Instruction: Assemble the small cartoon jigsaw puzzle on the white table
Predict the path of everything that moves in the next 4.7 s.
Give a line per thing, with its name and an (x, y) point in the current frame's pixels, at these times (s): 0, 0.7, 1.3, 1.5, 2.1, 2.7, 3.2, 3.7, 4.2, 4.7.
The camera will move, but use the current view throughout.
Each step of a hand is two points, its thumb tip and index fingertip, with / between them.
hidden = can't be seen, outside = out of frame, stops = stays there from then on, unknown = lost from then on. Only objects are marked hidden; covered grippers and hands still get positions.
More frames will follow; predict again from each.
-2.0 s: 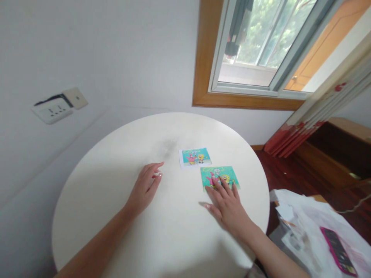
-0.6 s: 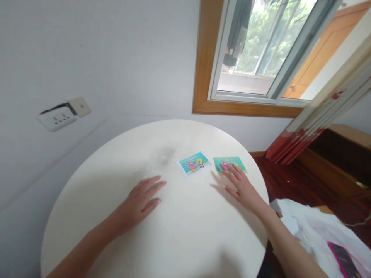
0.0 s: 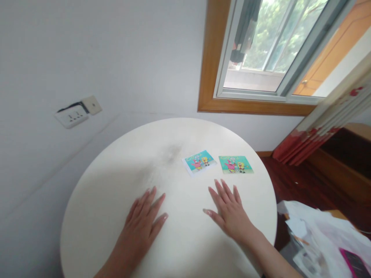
small cartoon jigsaw puzzle: (236, 164) (236, 164) (236, 164) (236, 164) (236, 164) (236, 164) (231, 166) (206, 191) (179, 192) (186, 191)
left hand: (162, 216)/(164, 196) (164, 217)/(165, 197) (163, 217)/(165, 197) (163, 218)/(165, 197) (163, 217)/(164, 197) (162, 217)/(164, 198) (183, 195)/(188, 181) (190, 177)/(198, 169) (176, 167)/(182, 165) (183, 186)/(180, 181)

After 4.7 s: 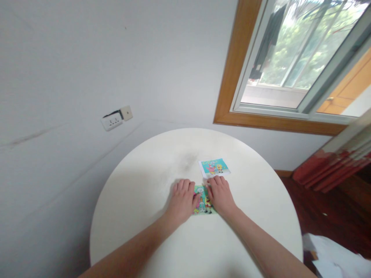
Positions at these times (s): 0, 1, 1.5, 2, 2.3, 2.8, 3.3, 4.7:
small cartoon jigsaw puzzle: (202, 200) (202, 207) (202, 208) (201, 206) (204, 204) (204, 197) (203, 198) (198, 197)
left hand: (198, 194)/(195, 189) (199, 194)/(197, 194) (199, 193)/(199, 194) (196, 187)/(199, 189) (202, 203)/(202, 191) (201, 198)/(198, 197) (200, 197)/(202, 195) (193, 193)/(196, 190)
right hand: (208, 186)/(208, 185) (202, 187)/(203, 189) (203, 186)/(205, 192) (200, 192)/(201, 195) (205, 224)/(202, 189) (203, 205)/(205, 195) (203, 198)/(202, 197) (201, 197)/(201, 193)

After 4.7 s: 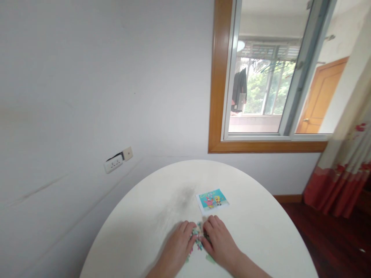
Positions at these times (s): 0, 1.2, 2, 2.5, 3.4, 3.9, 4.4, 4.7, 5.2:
small cartoon jigsaw puzzle: (199, 238) (199, 238) (199, 238) (197, 236) (200, 241) (199, 235) (204, 242) (206, 241) (204, 239)
left hand: (194, 235)/(197, 231) (196, 248)/(197, 236) (195, 236)/(199, 235) (194, 244)/(195, 235) (196, 235)/(199, 234) (197, 248)/(196, 238) (197, 228)/(195, 235) (197, 233)/(201, 229) (199, 254)/(202, 230)
right hand: (203, 238)/(203, 234) (202, 243)/(202, 233) (198, 238)/(199, 241) (201, 239)/(202, 235) (203, 232)/(203, 237) (203, 233)/(202, 227) (207, 216)/(209, 226) (214, 250)/(209, 234) (213, 249)/(207, 242)

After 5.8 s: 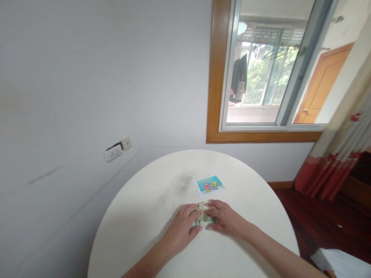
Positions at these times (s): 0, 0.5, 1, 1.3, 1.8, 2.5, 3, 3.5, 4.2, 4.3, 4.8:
small cartoon jigsaw puzzle: (202, 215) (205, 215) (205, 217) (204, 213) (206, 216) (204, 214) (200, 215) (196, 217) (189, 219) (189, 219) (193, 218)
left hand: (199, 227)/(204, 213) (199, 217)/(203, 217) (203, 224)/(205, 216) (201, 221)/(202, 221) (200, 219)/(205, 213) (200, 216)/(206, 210) (192, 207)/(197, 204) (181, 229)/(191, 220) (184, 221)/(190, 214) (184, 225)/(190, 213) (185, 224)/(197, 214)
right hand: (209, 228)/(203, 215) (212, 218)/(208, 217) (212, 222)/(210, 217) (209, 221)/(210, 219) (213, 223)/(210, 218) (211, 218)/(208, 214) (212, 211)/(207, 207) (212, 221)/(204, 217) (191, 225)/(193, 216) (191, 222)/(193, 217) (193, 229)/(191, 219)

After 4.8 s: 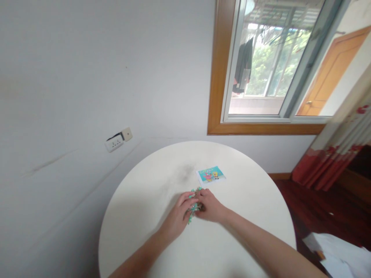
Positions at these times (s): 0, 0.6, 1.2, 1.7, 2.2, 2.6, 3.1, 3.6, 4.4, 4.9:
small cartoon jigsaw puzzle: (195, 205) (188, 204) (188, 204) (189, 203) (200, 205) (206, 206) (204, 203) (189, 210) (185, 212) (180, 202)
left hand: (187, 211)/(199, 202) (182, 211)/(183, 208) (188, 215)/(186, 211) (189, 212)/(187, 210) (186, 202)/(189, 203) (208, 219)/(205, 190) (205, 206)/(203, 190) (175, 181)/(180, 179) (178, 184)/(183, 179) (207, 208)/(208, 196)
right hand: (195, 215)/(192, 206) (188, 216)/(185, 208) (191, 214)/(189, 207) (193, 211)/(191, 207) (221, 220)/(217, 203) (214, 208)/(210, 202) (211, 201)/(205, 189) (191, 194)/(187, 193) (182, 185)/(178, 186) (213, 180)/(209, 181)

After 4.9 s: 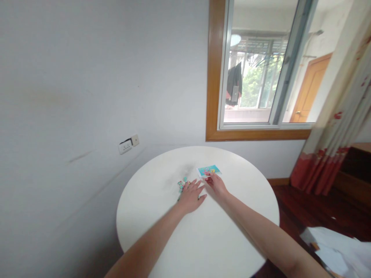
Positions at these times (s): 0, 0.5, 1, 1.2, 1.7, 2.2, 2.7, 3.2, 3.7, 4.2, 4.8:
small cartoon jigsaw puzzle: (183, 187) (182, 185) (172, 187) (171, 187) (170, 188) (170, 188) (170, 188) (170, 188) (170, 188) (170, 188) (172, 186)
left hand: (206, 196)/(206, 187) (187, 181)/(188, 181) (182, 180)/(182, 181) (184, 185)/(183, 178) (193, 194)/(193, 185) (202, 211)/(197, 198) unknown
right hand: (210, 172)/(207, 174) (213, 173)/(211, 174) (217, 173)/(214, 174) (217, 173)/(214, 174) (212, 182)/(212, 183) (216, 220)/(216, 203) (223, 211)/(222, 200) unknown

